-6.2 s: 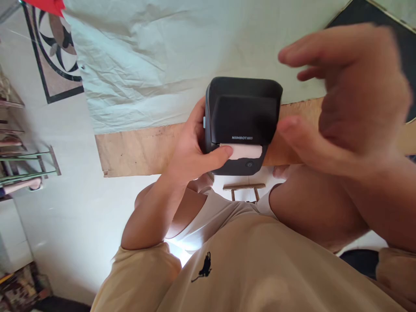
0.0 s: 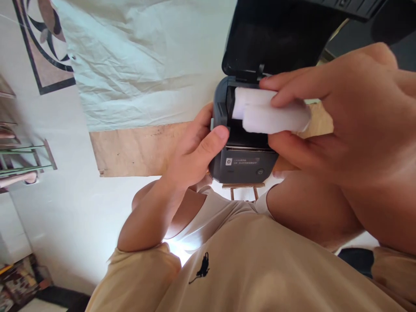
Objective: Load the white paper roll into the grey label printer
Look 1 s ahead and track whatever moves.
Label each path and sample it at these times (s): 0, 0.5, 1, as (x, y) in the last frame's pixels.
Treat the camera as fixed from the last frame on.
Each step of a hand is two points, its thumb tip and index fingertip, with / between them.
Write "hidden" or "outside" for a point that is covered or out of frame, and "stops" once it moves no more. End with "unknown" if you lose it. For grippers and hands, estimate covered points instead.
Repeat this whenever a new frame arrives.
white paper roll: (266, 110) (247, 133) (248, 141)
left hand: (216, 121)/(240, 106) (236, 160)/(231, 95) (235, 166)/(221, 85)

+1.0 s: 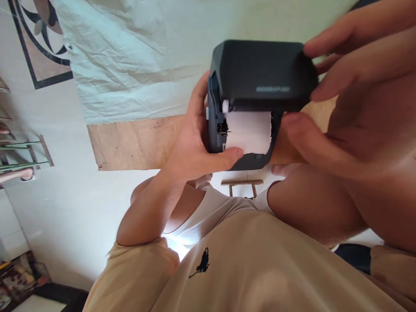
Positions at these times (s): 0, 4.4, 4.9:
white paper roll: (248, 131) hidden (329, 90)
left hand: (235, 157)/(222, 74) (211, 100)/(246, 101) (211, 112)/(249, 105)

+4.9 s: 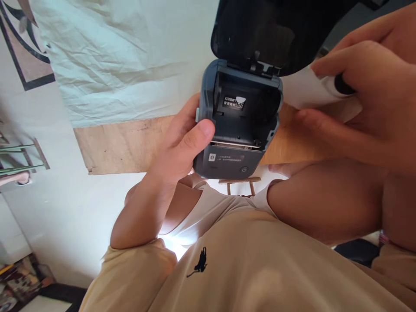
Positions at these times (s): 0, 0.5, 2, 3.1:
grey label printer: (239, 117) (238, 117) (228, 122) (233, 119)
white paper roll: (317, 88) (317, 94) (252, 97) (232, 153)
left hand: (190, 115)/(234, 105) (196, 114)/(238, 105) (198, 124)/(227, 96) (220, 161)/(210, 80)
right hand: (322, 108)/(311, 72) (314, 116)/(302, 69) (262, 121)/(256, 96) (275, 133)/(264, 77)

